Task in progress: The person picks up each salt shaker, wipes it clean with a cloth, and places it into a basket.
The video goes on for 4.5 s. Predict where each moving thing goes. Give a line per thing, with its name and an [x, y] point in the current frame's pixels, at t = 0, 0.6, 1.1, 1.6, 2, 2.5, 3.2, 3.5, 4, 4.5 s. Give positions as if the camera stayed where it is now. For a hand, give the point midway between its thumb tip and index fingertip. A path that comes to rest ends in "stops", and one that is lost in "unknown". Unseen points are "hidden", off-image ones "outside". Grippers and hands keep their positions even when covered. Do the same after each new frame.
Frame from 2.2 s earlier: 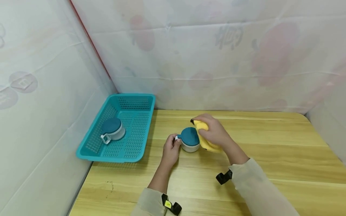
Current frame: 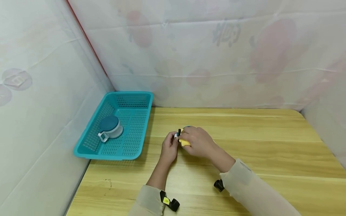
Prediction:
yellow cloth: [187, 142] [194, 146] [204, 144] [189, 140] [195, 137] [202, 139] [204, 144] [204, 147] [203, 147] [202, 150]
right hand: [186, 142] [195, 148] [201, 139] [185, 134] [190, 132] [197, 127] [210, 129] [210, 131] [210, 132] [208, 134]

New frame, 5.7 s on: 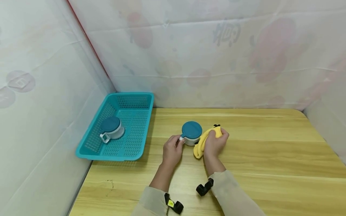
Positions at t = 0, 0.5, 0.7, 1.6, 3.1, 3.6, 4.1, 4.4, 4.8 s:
yellow cloth: [205, 140] [199, 144] [196, 145] [204, 137] [219, 142] [251, 147] [248, 152] stops
right hand: [222, 130] [217, 136] [213, 137] [210, 122] [221, 128] [252, 132] [249, 137] stops

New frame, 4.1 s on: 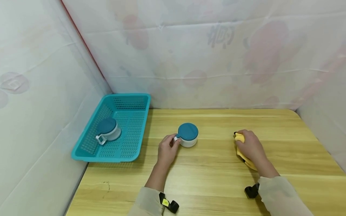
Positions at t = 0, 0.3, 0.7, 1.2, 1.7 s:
white salt shaker with blue lid: [188, 135] [188, 135] [189, 135] [188, 135] [177, 122]
left hand: [185, 138] [185, 138] [186, 140] [185, 137] [172, 126]

